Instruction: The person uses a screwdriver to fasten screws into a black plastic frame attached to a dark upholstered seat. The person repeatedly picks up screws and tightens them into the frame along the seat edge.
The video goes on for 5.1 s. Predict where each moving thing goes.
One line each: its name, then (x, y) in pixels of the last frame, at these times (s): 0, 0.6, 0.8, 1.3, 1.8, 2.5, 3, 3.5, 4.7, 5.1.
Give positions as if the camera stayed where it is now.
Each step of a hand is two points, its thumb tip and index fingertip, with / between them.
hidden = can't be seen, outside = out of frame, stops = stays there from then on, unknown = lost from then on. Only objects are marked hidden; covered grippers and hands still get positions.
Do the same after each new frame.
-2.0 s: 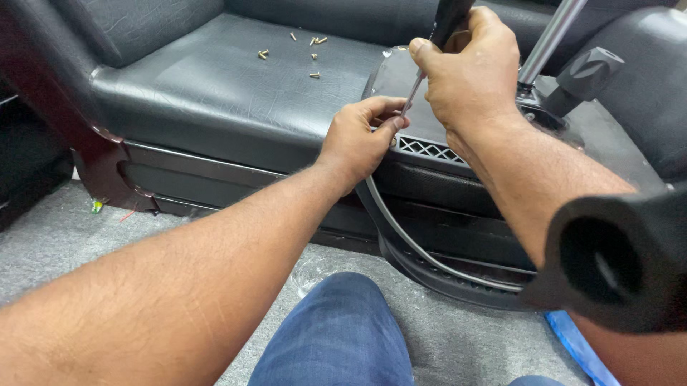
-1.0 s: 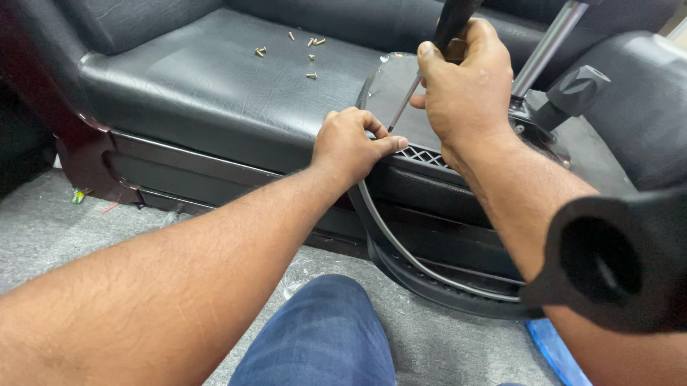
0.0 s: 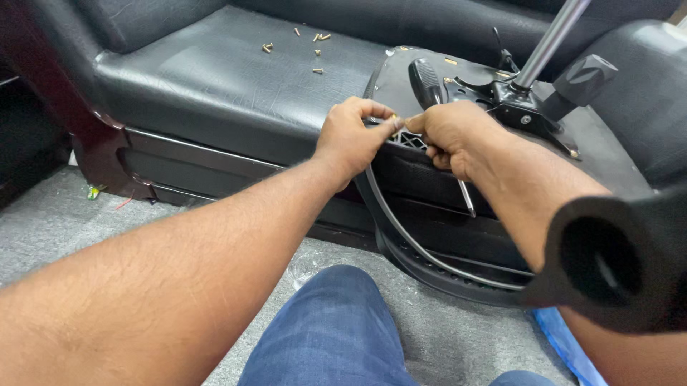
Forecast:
black-handled screwdriver: (440, 120) (428, 127) (417, 122) (401, 119) (420, 129) (411, 106) (436, 130) (513, 88) (481, 106) (437, 111)
small brass washer: (394, 118) (391, 138) (391, 137) (389, 136) (388, 135) (393, 134) (397, 134) hidden (416, 92) (406, 104)
left hand: (400, 124)/(389, 120) (364, 90)/(360, 94) (366, 87)/(364, 92) (364, 97)/(364, 100) (365, 91)/(366, 91) (361, 95)/(359, 96) (353, 91)/(353, 96) (389, 127)/(388, 124) (407, 90)/(403, 100) (407, 95)/(401, 105)
right hand: (405, 121)/(412, 133) (394, 137)/(397, 133) (392, 140)/(397, 137) (392, 138)/(403, 146) (393, 126)/(395, 132) (395, 128)/(404, 137) (410, 111)/(415, 118) (531, 41)/(498, 81) (450, 91)/(459, 83) (409, 105)/(418, 115)

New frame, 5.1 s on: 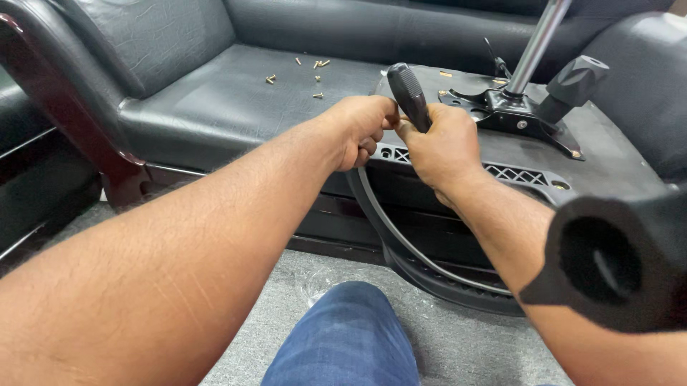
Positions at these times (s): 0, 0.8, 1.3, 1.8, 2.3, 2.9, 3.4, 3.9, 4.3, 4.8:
black-handled screwdriver: (424, 127) (411, 133) (404, 135) (408, 136) (406, 137) (409, 134) (427, 147) (409, 135) (404, 135) (399, 135)
small brass washer: (395, 122) hidden hidden hidden hidden (385, 154) stops
left hand: (395, 114)/(390, 124) (390, 158)/(370, 150) (385, 154)/(369, 151) (388, 159)/(386, 154) (383, 158)/(380, 152) (370, 146)/(366, 140) (370, 144)/(368, 143) (374, 150)/(371, 144) stops
right hand: (396, 124)/(406, 132) (392, 153)/(404, 157) (388, 156)/(401, 159) (392, 158)/(402, 160) (390, 157)/(401, 159) (387, 155)/(397, 152) (395, 149)/(400, 156) (389, 155)/(400, 156) (389, 156)/(395, 153) (390, 157)/(391, 152)

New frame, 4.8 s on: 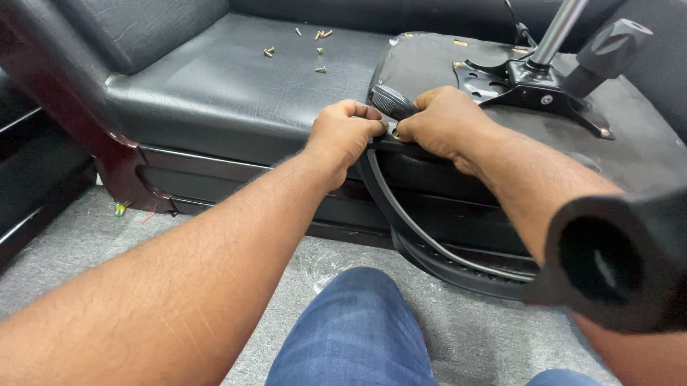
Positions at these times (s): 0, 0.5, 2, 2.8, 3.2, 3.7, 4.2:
black-handled screwdriver: (412, 113) (410, 113) (416, 119) (435, 120) (434, 114) (447, 125) (454, 122)
left hand: (386, 127)/(381, 120) (388, 126)/(384, 123) (401, 141)/(393, 136) (396, 138)/(376, 133) (391, 143)/(386, 134) (391, 135)/(381, 133) (386, 104)/(396, 83)
right hand: (401, 137)/(402, 131) (400, 139)/(397, 127) (403, 145)/(407, 135) (408, 132)/(411, 130) (410, 128)/(413, 125) (417, 118)/(420, 118) (430, 107)/(432, 114)

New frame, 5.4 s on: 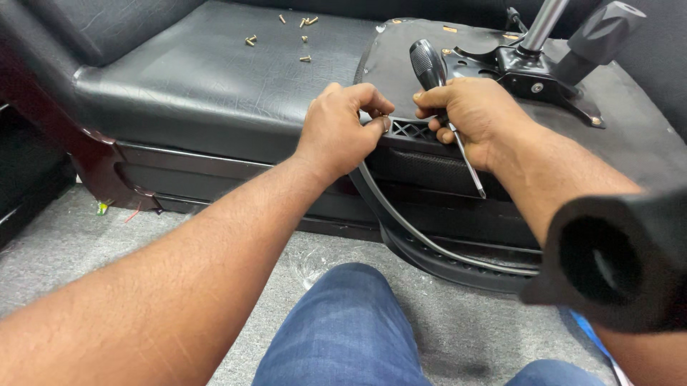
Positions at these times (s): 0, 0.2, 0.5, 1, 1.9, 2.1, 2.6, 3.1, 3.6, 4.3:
black-handled screwdriver: (445, 113) (445, 112) (444, 112) (439, 104) (445, 77) (433, 32) (415, 25) (409, 25) (401, 28) (397, 27)
left hand: (386, 122)/(387, 113) (385, 125)/(383, 118) (385, 124)/(384, 119) (391, 122)/(391, 117) (391, 124)/(382, 116) (388, 119)/(383, 113) (388, 122)/(384, 120) (391, 122)/(384, 121) (391, 121)/(382, 120) (399, 117)/(380, 121)
right hand: (417, 96)/(423, 102) (417, 96)/(423, 102) (417, 98)/(423, 102) (411, 109)/(415, 106) (452, 31)/(432, 44) outside outside outside (394, 2)/outside outside

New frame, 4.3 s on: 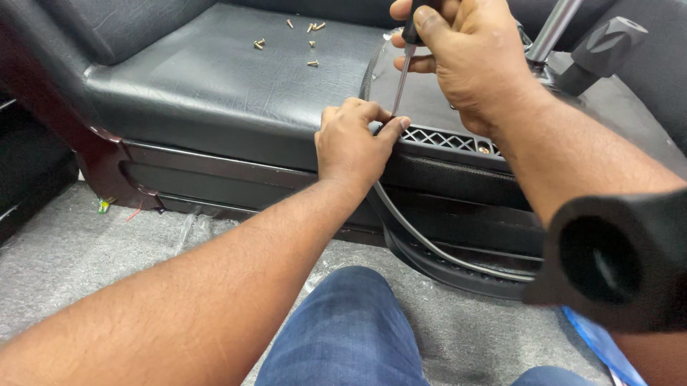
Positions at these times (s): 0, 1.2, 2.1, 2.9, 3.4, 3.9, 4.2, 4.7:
black-handled screwdriver: (411, 38) (406, 36) (452, 114) (441, 120) (444, 119) (439, 120) (432, 133) (428, 133)
left hand: (407, 124)/(388, 127) (399, 120)/(389, 120) (395, 129)/(389, 128) (393, 127)/(388, 128) (398, 129)/(394, 131) (397, 125)/(391, 125) (397, 128)/(392, 127) (400, 134)/(395, 125)
right hand: (419, 10)/(405, 4) (400, 14)/(403, 11) (424, 111)/(432, 114) (412, 140)/(416, 135) (420, 131)/(420, 135) (413, 134)/(418, 131) (414, 156)/(419, 138) (418, 153)/(421, 135)

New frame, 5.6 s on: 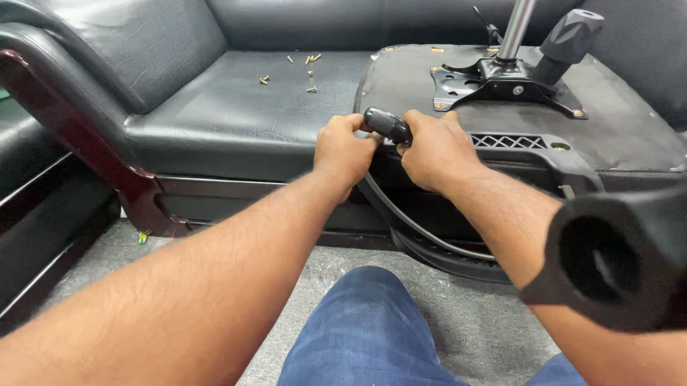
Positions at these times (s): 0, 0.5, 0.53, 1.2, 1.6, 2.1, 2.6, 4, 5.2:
black-handled screwdriver: (406, 135) (413, 135) (413, 135) (408, 136) (408, 131) (417, 116) (383, 109) (390, 119) (625, 80)
black plastic loop armrest: (462, 197) (460, 199) (460, 199) (454, 200) (452, 197) (439, 197) (430, 193) (442, 199) (456, 206)
left hand: (380, 137)/(374, 131) (381, 136)/(375, 136) (381, 136)/(375, 136) (375, 129)/(367, 132) (377, 154)/(349, 107) (368, 153)/(344, 131) (370, 155)/(346, 128) (380, 157)/(354, 123) (543, 188)/(548, 145)
right hand: (401, 150)/(409, 135) (397, 150)/(410, 135) (397, 150)/(410, 136) (391, 151)/(406, 137) (396, 147)/(409, 140) (379, 114)/(385, 117) (359, 130)/(366, 123) (371, 138)/(381, 128) outside/(648, 37)

